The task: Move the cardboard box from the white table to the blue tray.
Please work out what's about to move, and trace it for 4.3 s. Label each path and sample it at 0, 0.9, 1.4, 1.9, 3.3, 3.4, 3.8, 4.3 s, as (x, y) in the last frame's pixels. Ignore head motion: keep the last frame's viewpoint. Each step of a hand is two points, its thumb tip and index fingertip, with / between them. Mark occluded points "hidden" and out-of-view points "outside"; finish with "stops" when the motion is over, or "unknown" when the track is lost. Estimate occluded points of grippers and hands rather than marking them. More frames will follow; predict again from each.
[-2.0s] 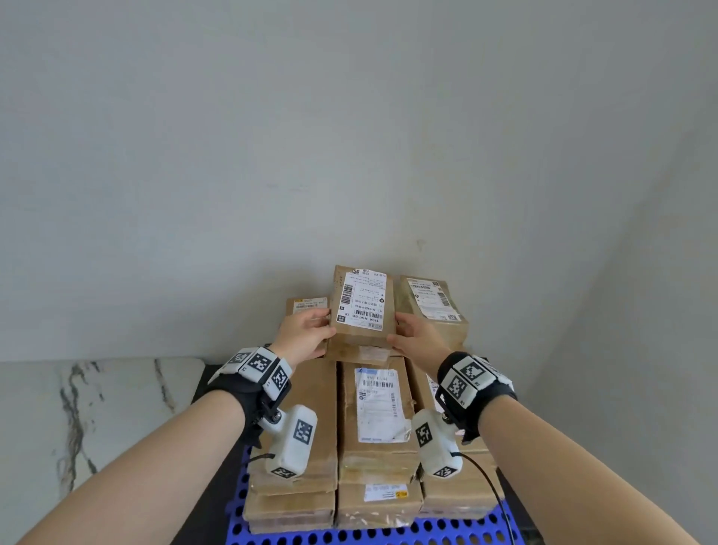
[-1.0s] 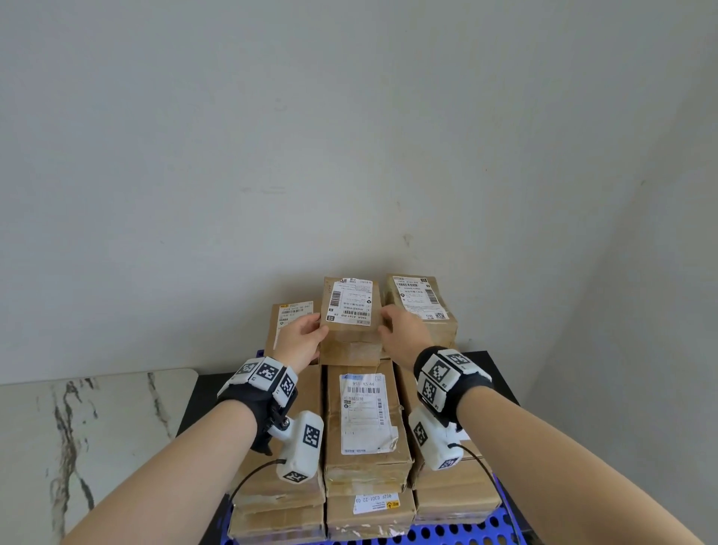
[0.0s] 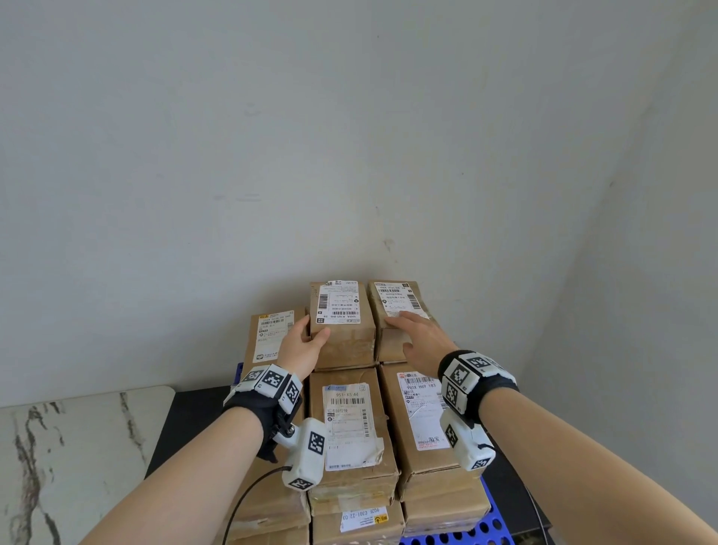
left hand: (327, 328)/(314, 312) (279, 357)/(268, 349) outside outside outside outside outside outside
right hand: (412, 344)/(387, 314) (338, 332)/(335, 325) (65, 471)/(82, 449) outside outside outside outside outside

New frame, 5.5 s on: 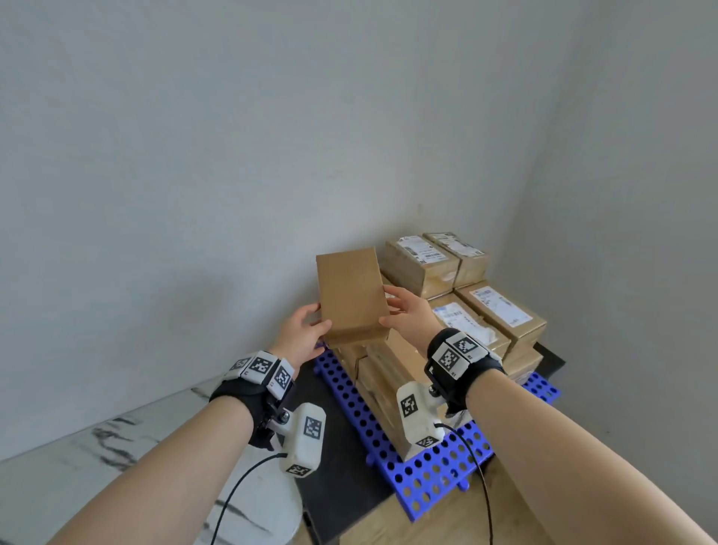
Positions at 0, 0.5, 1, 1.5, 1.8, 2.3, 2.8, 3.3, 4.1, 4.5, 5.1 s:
plain cardboard box: (352, 294) (378, 267) (382, 277) stops
left hand: (329, 322)/(320, 305) (369, 287)/(352, 274) (379, 289)/(357, 280) (380, 285)/(358, 276) (382, 282)/(359, 272) (376, 288)/(362, 278) (393, 334)/(381, 336) (344, 526)/(314, 527) outside outside outside
right hand: (381, 322)/(382, 290) (414, 286)/(406, 260) (419, 280)/(401, 269) (434, 276)/(413, 262) (436, 280)/(416, 263) (441, 275)/(423, 261) (448, 305)/(439, 305) (390, 449)/(372, 431) outside outside outside

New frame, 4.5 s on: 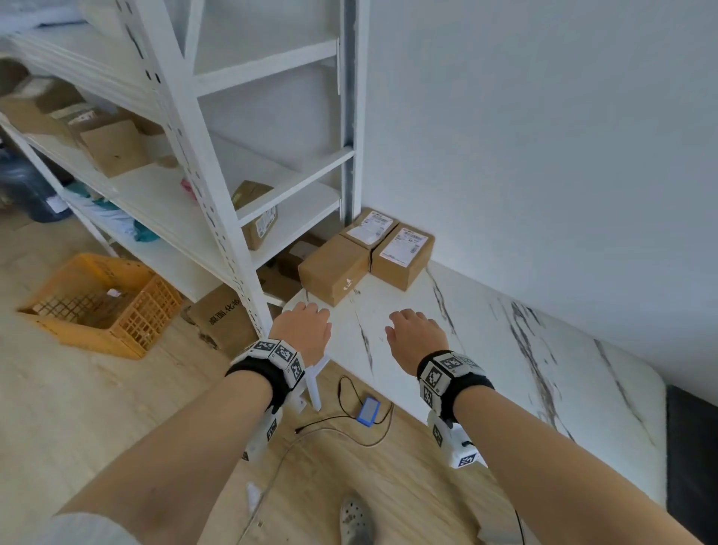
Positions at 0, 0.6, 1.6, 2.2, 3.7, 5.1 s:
plain cardboard box: (333, 269) (333, 269) (346, 294) (500, 413) outside outside
left hand: (329, 317)/(323, 313) (312, 278)/(308, 265) (310, 300)/(316, 294) (446, 438)/(460, 406) unknown
right hand: (388, 322)/(392, 314) (346, 281)/(352, 273) (357, 318)/(364, 302) (522, 492)/(542, 449) unknown

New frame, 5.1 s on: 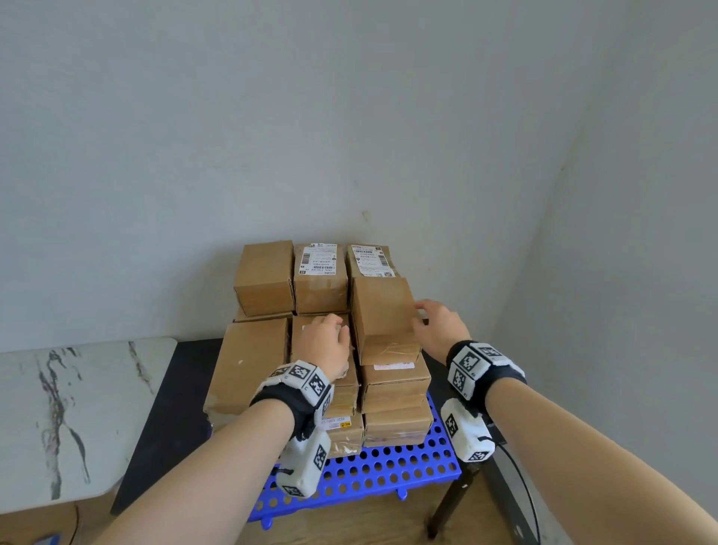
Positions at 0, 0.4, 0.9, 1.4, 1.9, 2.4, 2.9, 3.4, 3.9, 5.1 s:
cardboard box with white shipping label: outside outside outside outside outside outside outside outside outside (245, 350)
left hand: (346, 322)/(344, 318) (241, 351)/(242, 347) outside outside outside outside outside outside outside (216, 368)/(231, 335)
right hand: (419, 318)/(414, 305) (309, 338)/(316, 334) (45, 412)/(74, 404) outside outside outside outside outside outside (273, 382)/(304, 350)

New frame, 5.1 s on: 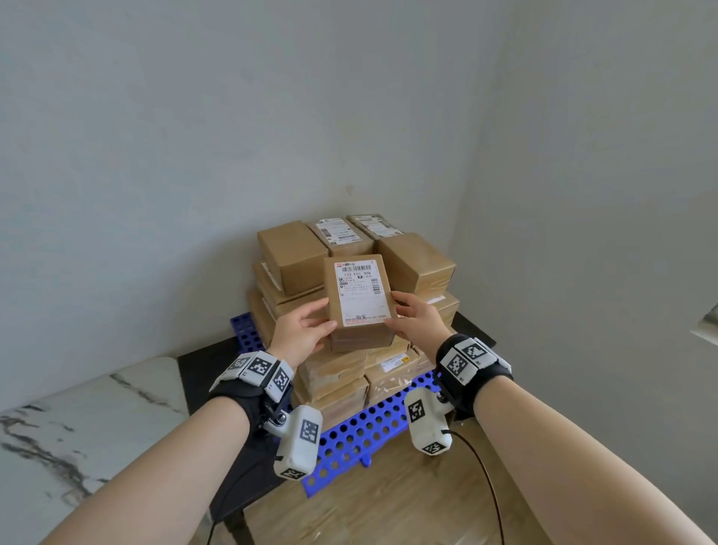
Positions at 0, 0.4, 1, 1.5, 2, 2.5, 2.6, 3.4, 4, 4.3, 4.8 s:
cardboard box with white shipping label: (360, 300) (356, 283) (363, 282) (368, 280) (372, 278) stops
left hand: (335, 324)/(329, 298) (345, 299)/(333, 279) (359, 288)/(344, 279) (367, 290)/(351, 279) (370, 287)/(357, 277) (319, 287)/(308, 294) (284, 303)/(272, 311) outside outside outside outside
right hand: (384, 322)/(391, 295) (389, 293)/(386, 271) (402, 281)/(384, 272) (414, 275)/(401, 260) (414, 275)/(403, 262) (367, 256)/(360, 254) (331, 272)/(328, 269) outside outside outside outside

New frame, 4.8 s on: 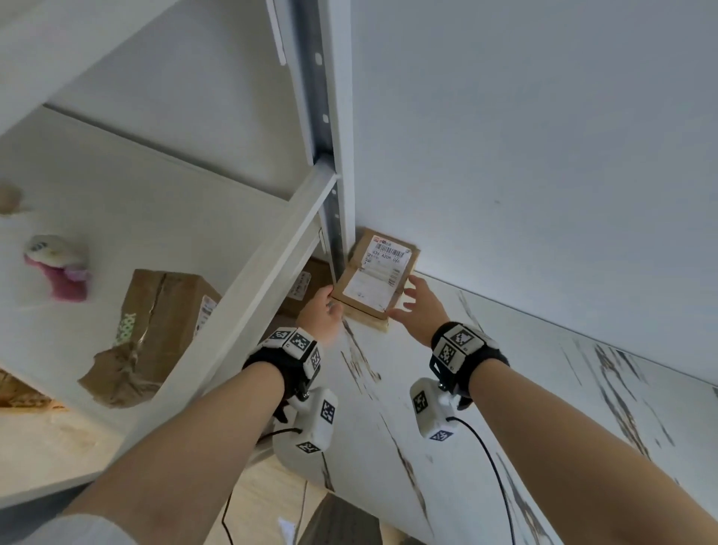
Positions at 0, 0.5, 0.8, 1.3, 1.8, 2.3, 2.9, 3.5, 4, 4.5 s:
taped cardboard box with shipping label: (376, 278) (400, 296) (480, 348) outside hidden hidden outside outside outside outside
left hand: (339, 302)/(332, 285) (365, 327)/(363, 310) (444, 395)/(442, 370) outside unknown
right hand: (386, 311)/(408, 277) (417, 342)/(430, 297) (507, 430)/(527, 367) outside unknown

